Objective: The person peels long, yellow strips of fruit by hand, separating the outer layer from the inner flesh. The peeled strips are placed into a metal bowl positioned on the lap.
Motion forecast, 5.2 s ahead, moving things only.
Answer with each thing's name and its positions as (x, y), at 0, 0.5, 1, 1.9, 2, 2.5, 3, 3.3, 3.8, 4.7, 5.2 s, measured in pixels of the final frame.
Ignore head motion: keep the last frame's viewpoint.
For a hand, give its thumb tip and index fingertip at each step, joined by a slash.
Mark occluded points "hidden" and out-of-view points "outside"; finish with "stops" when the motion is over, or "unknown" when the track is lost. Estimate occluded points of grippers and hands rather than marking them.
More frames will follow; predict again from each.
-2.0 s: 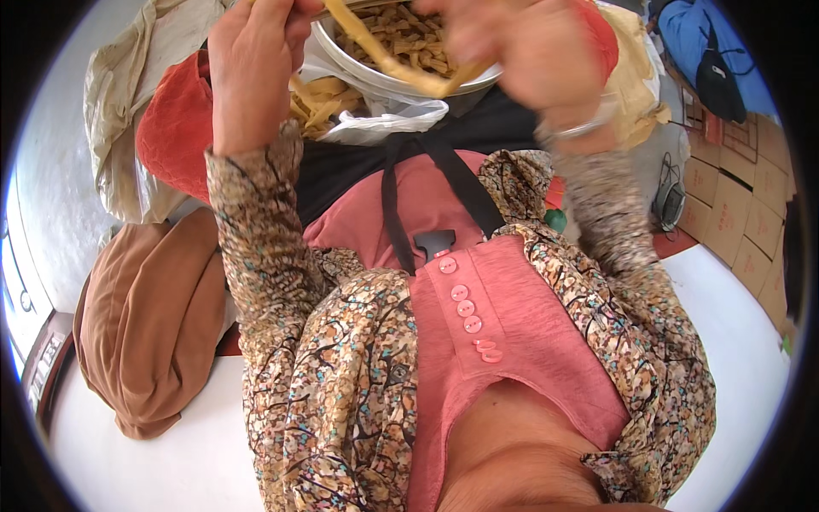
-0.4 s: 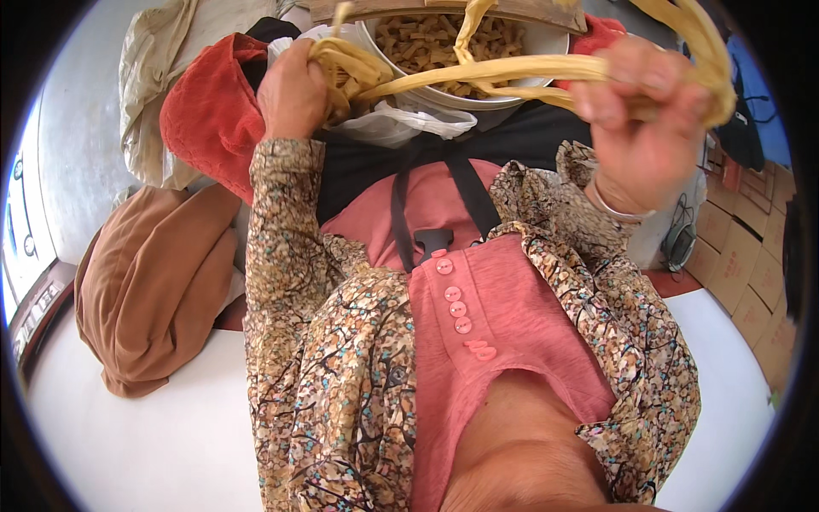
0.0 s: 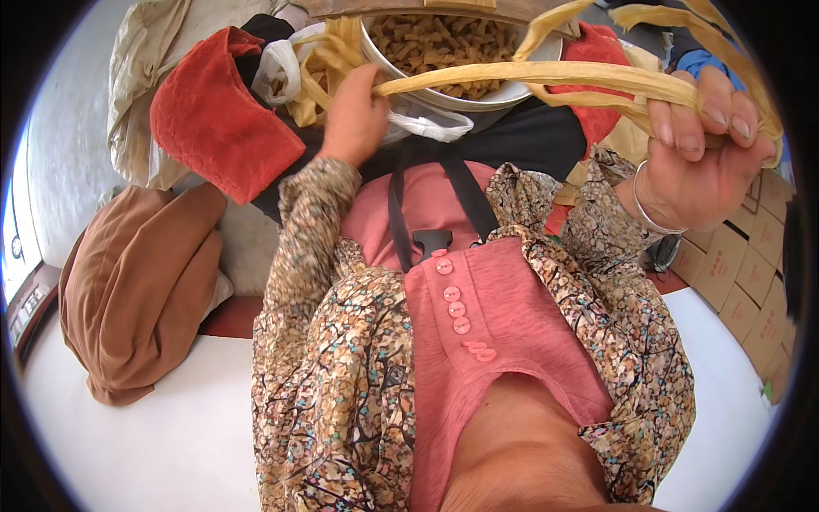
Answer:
long yellow strip: (601, 76) (510, 100) (511, 118) (492, 140) (493, 139) (421, 180) (589, 150) (683, 172) (456, 119) (427, 136) (416, 143)
white plastic bag: (314, 96) (314, 96) (314, 96) (296, 123) (292, 124) (312, 122) (353, 134) (325, 97) (319, 75) (326, 86) (321, 73)
tangled bunch of yellow strips: (325, 70) (325, 70) (325, 70) (324, 104) (321, 108) (301, 87) (308, 92) (333, 97) (369, 100) stops
left hand: (386, 94)/(383, 76) (388, 137)/(382, 139) (347, 133)/(346, 114) (348, 138)/(340, 124) (351, 143)/(341, 132) (295, 101)/(292, 96) (332, 112)/(321, 99) (381, 142)/(377, 136) (355, 100)/(353, 97) (388, 119)/(388, 114) (368, 91)/(362, 86)
right hand: (765, 158)/(742, 145) (521, 101)/(524, 57) (375, 151)/(382, 149) (354, 158)/(356, 164) (355, 163)/(357, 168) (370, 170)/(361, 175) (634, 285)/(594, 276) (676, 337)/(651, 330) (474, 64)/(468, 31) (437, 123)/(432, 99) (438, 143)/(435, 120)

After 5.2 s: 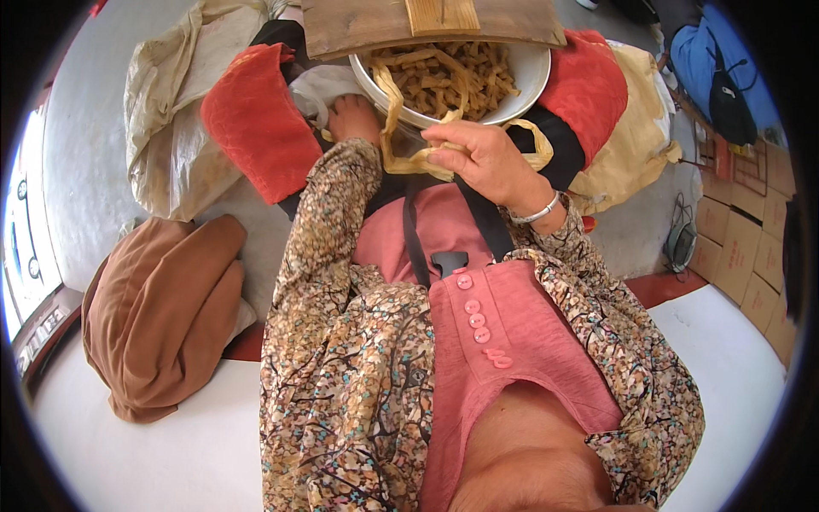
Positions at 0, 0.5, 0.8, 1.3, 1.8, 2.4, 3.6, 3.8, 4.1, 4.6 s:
long yellow strip: (416, 159) (438, 160) (423, 130) (437, 158) (403, 172) (484, 148) (465, 119) (450, 135) (446, 152) (408, 149)
left hand: (368, 111)/(362, 106) (430, 115)/(443, 84) (443, 155)/(447, 141) (372, 79)/(404, 96) (331, 134)/(342, 125) (475, 117)/(478, 138) (471, 84)/(476, 71) (432, 100)/(437, 85) (442, 101)/(455, 70) (506, 98)/(496, 92)
right hand: (436, 157)/(433, 136) (440, 155)/(427, 126) (470, 166)/(466, 140) (489, 90)/(482, 55) (439, 192)/(449, 192) (492, 94)/(493, 56) (471, 57)/(471, 47) (447, 85)/(457, 88) (455, 92)/(436, 98) (497, 106)/(491, 95)

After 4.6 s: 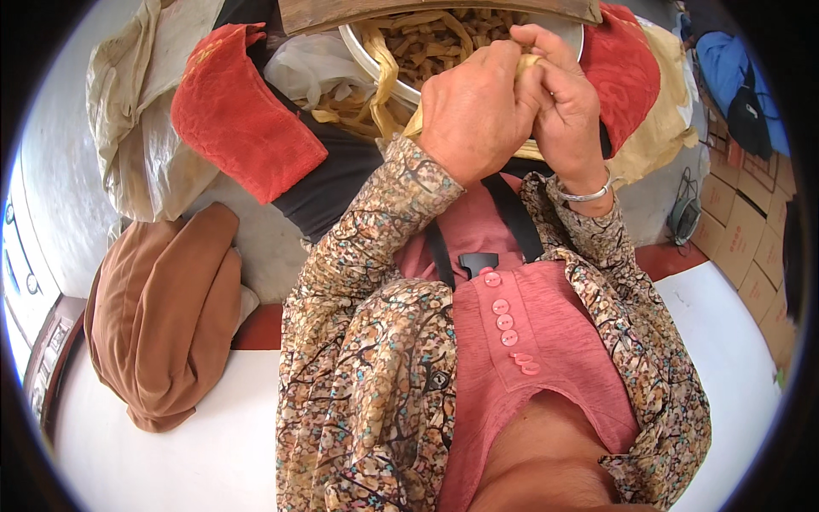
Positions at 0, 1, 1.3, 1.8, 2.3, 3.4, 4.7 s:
long yellow strip: (412, 125) (461, 125) (465, 125) (453, 129) (428, 104) (472, 105) (474, 121)
left hand: (530, 72)/(516, 61) (453, 89)/(454, 68) (466, 69)/(464, 53) (463, 63)/(456, 78) outside (463, 41)/(455, 41) (465, 62)/(476, 31)
right hand: (518, 78)/(510, 65) (486, 101)/(475, 79) (492, 70)/(489, 41) (504, 74)/(519, 68) outside (505, 24)/(521, 31) (465, 50)/(447, 62)

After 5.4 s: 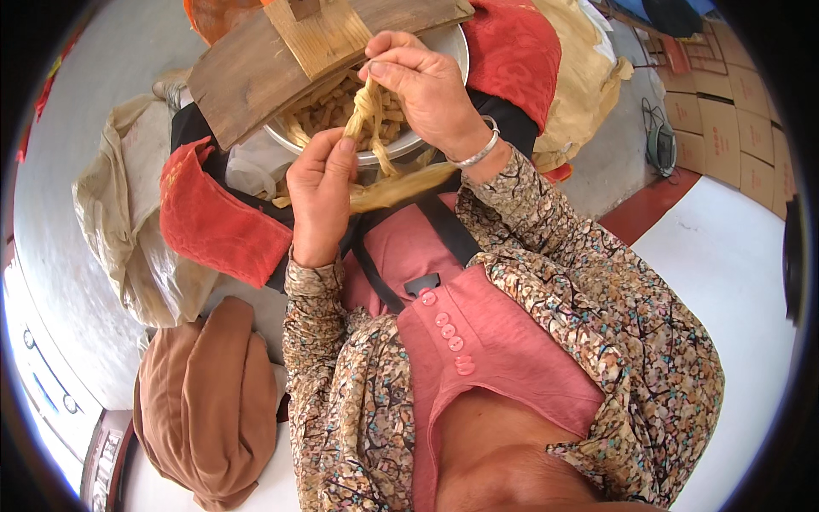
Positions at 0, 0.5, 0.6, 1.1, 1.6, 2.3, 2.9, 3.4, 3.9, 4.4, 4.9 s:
long yellow strip: (384, 187) (380, 173) (378, 176) (374, 180) (356, 136) (377, 159) (375, 169) (373, 167) (384, 175) (391, 203) (373, 176)
left hand: (345, 134)/(354, 134) (358, 139)/(354, 135) (353, 147)/(353, 148) (358, 126)/(365, 136) (298, 41)/(303, 42) (343, 68)/(360, 71) (353, 84)/(372, 75) (349, 117)/(345, 97) (368, 105)/(359, 83) (357, 123)/(376, 131) (364, 106)/(363, 108)
right hand: (373, 67)/(360, 68) (392, 125)/(409, 108) (403, 136)/(417, 118) (393, 117)/(398, 108) (352, 17)/(349, 15) (323, 46)/(341, 38) (344, 58)/(323, 49) (356, 101)/(359, 105) (361, 101)/(359, 102) (366, 60)/(351, 64) (385, 106)/(379, 98)

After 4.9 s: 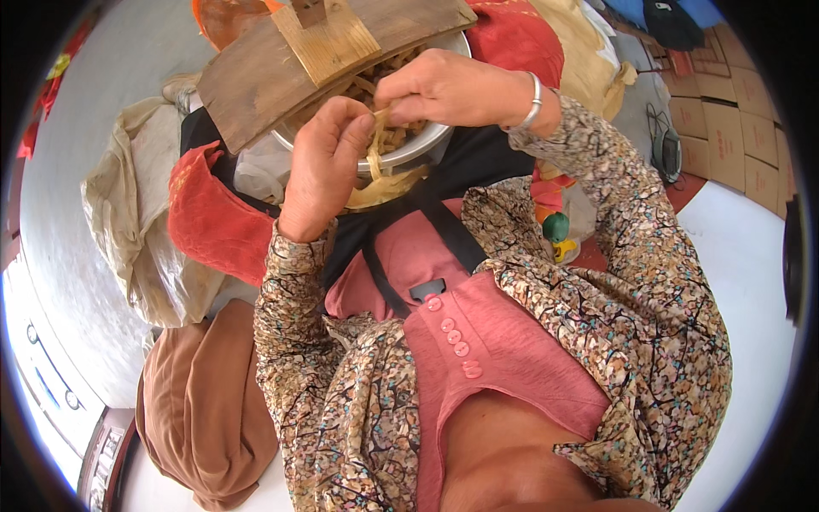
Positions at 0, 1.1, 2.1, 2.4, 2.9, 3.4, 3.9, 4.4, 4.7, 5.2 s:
long yellow strip: (380, 186) (354, 160) (365, 176) (371, 151) (370, 116) (357, 129) (374, 143) (324, 169) (301, 145) (322, 164)
left hand: (371, 116)/(370, 118) (312, 62)/(320, 69) (373, 97)/(375, 83) (357, 125)/(356, 112) (377, 119)/(366, 101) (354, 146)/(357, 137) (360, 142)/(356, 139) (335, 88)/(345, 107) (305, 45)/(314, 56) (330, 66)/(334, 71)
right hand: (391, 116)/(386, 108) (348, 53)/(361, 47) (358, 76)/(341, 67) (363, 110)/(363, 114) (370, 119)/(361, 115) (386, 61)/(372, 57) (385, 123)/(375, 104) (375, 69)/(373, 75) (356, 22)/(355, 25) (339, 69)/(338, 54)

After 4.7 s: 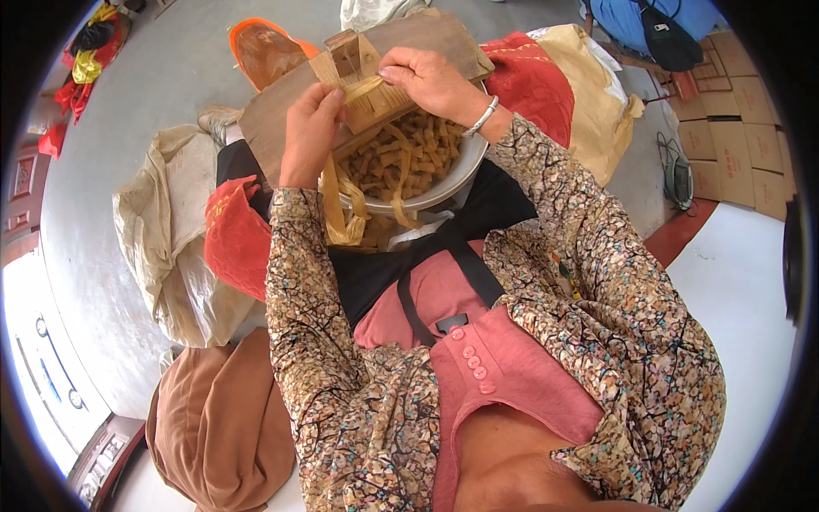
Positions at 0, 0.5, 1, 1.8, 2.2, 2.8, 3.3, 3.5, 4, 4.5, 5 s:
long yellow strip: (335, 186) (355, 204) (387, 189) (402, 166) (399, 160) (389, 176) (404, 184) (402, 175) (353, 101) (338, 166) (375, 184)
left hand: (339, 93)/(347, 103) (362, 114)/(366, 118) (375, 177)/(377, 147) (392, 175)/(393, 153) (411, 171)/(402, 150) (382, 192)/(380, 183) (390, 195)/(390, 191) (400, 178)/(402, 179) (340, 105)/(351, 103) (336, 107)/(337, 113) (364, 135)/(363, 152)
right hand: (384, 73)/(383, 75) (371, 118)/(370, 104) (389, 185)/(390, 198) (397, 162)/(393, 170) (402, 164)/(389, 157) (412, 125)/(395, 124) (430, 180)/(436, 158) (419, 180)/(425, 163) (391, 78)/(387, 77) (385, 98)/(378, 89) (384, 186)/(385, 195)

